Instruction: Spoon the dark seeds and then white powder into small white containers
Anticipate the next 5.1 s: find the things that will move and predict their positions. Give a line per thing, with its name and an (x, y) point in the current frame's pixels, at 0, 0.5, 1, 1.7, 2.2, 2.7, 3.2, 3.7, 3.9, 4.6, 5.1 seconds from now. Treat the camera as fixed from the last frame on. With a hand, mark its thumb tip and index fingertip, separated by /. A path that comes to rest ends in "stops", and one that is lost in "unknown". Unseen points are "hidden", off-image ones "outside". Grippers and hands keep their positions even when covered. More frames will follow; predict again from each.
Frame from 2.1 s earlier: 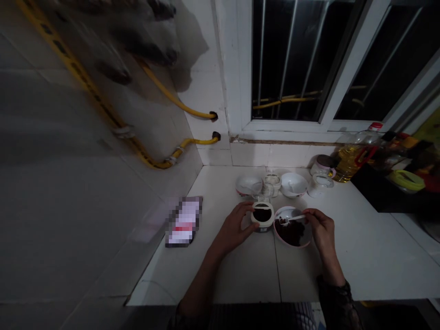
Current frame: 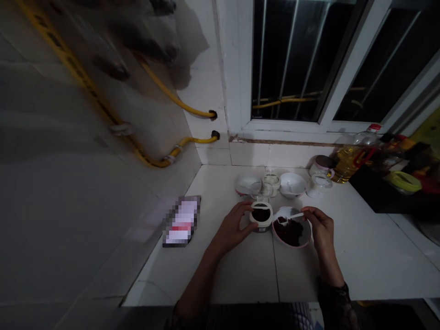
small white plastic spoon: (292, 217) (278, 212) (288, 221) (293, 219) (277, 212) (299, 215) (290, 224) (295, 220) (295, 220) (272, 214) (290, 219)
right hand: (304, 210)/(301, 212) (296, 215)/(286, 212) (295, 215)/(290, 218) (306, 214)/(303, 214) (294, 211)/(287, 211) (312, 211)/(305, 210) (298, 217)/(292, 220) (309, 214)/(306, 216) (308, 214)/(306, 216) (288, 217)/(277, 214) (300, 214)/(294, 214)

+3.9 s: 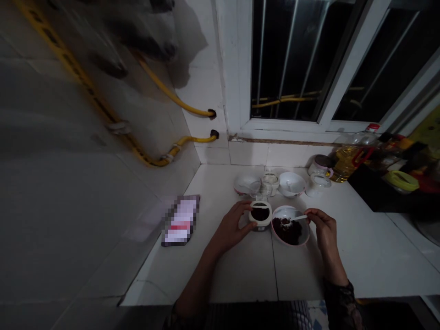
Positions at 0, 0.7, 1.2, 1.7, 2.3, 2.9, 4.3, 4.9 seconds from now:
small white plastic spoon: (294, 219) (271, 213) (289, 218) (290, 219) (291, 219) (273, 211) (293, 219) (291, 214)
right hand: (307, 213)/(305, 215) (287, 216)/(277, 213) (299, 213)/(293, 213) (298, 213)/(295, 217) (303, 213)/(299, 215) (288, 209)/(282, 211) (304, 214)/(301, 215) (304, 210)/(301, 211)

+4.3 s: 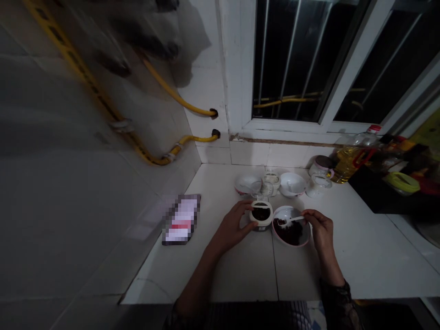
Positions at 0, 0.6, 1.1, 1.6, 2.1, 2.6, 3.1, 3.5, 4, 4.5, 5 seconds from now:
small white plastic spoon: (294, 219) (292, 215) (279, 211) (288, 222) (293, 219) (292, 215) (276, 209) (297, 219) (292, 223) (295, 221) (285, 212)
right hand: (305, 215)/(302, 216) (305, 210)/(302, 212) (298, 216)/(288, 213) (296, 216)/(290, 216) (306, 213)/(303, 214) (306, 209)/(302, 210) (292, 215)/(283, 210) (311, 214)/(306, 213) (303, 215)/(300, 218) (308, 215)/(307, 216) (300, 206)/(296, 208)

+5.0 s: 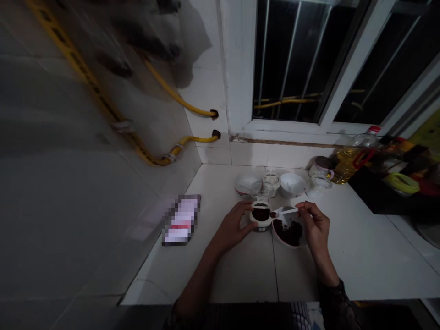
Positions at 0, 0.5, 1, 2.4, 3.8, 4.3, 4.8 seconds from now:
small white plastic spoon: (285, 213) (289, 211) (289, 222) (271, 210) (274, 211) (293, 215) (289, 220)
right hand: (300, 206)/(296, 209) (305, 210)/(299, 209) (298, 214)/(294, 216) (286, 213)/(277, 211) (291, 216)/(282, 212) (306, 210)/(301, 211) (296, 213)/(291, 215)

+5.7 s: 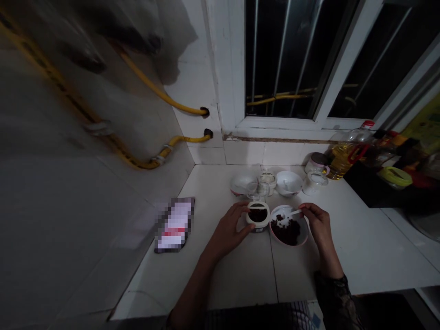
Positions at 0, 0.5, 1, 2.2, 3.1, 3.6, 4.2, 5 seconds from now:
small white plastic spoon: (290, 214) (290, 214) (264, 216) (291, 219) (269, 211) (288, 211) (285, 221) (291, 216)
right hand: (302, 208)/(299, 210) (303, 207)/(300, 209) (283, 220)/(270, 219) (302, 211)/(298, 213) (284, 210)/(276, 209) (299, 208)/(292, 209) (291, 213)/(286, 217) (303, 209)/(300, 210)

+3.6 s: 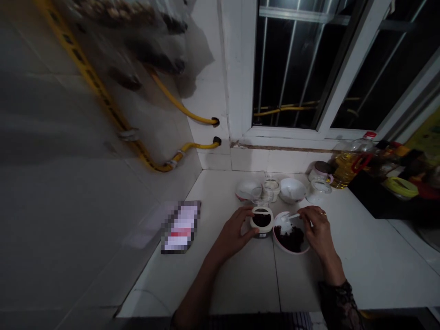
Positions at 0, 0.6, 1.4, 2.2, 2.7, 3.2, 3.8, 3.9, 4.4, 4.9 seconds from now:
small white plastic spoon: (291, 217) (288, 227) (294, 223) (268, 217) (295, 227) (289, 227) (294, 225) (293, 225) (276, 214) (296, 220)
right hand: (302, 215)/(295, 215) (294, 220)/(289, 224) (306, 215)/(303, 217) (285, 222)/(274, 219) (305, 219)/(299, 220) (298, 221)/(292, 222) (305, 218)/(302, 219) (305, 218)/(303, 219) (292, 213)/(285, 213) (306, 216)/(300, 215)

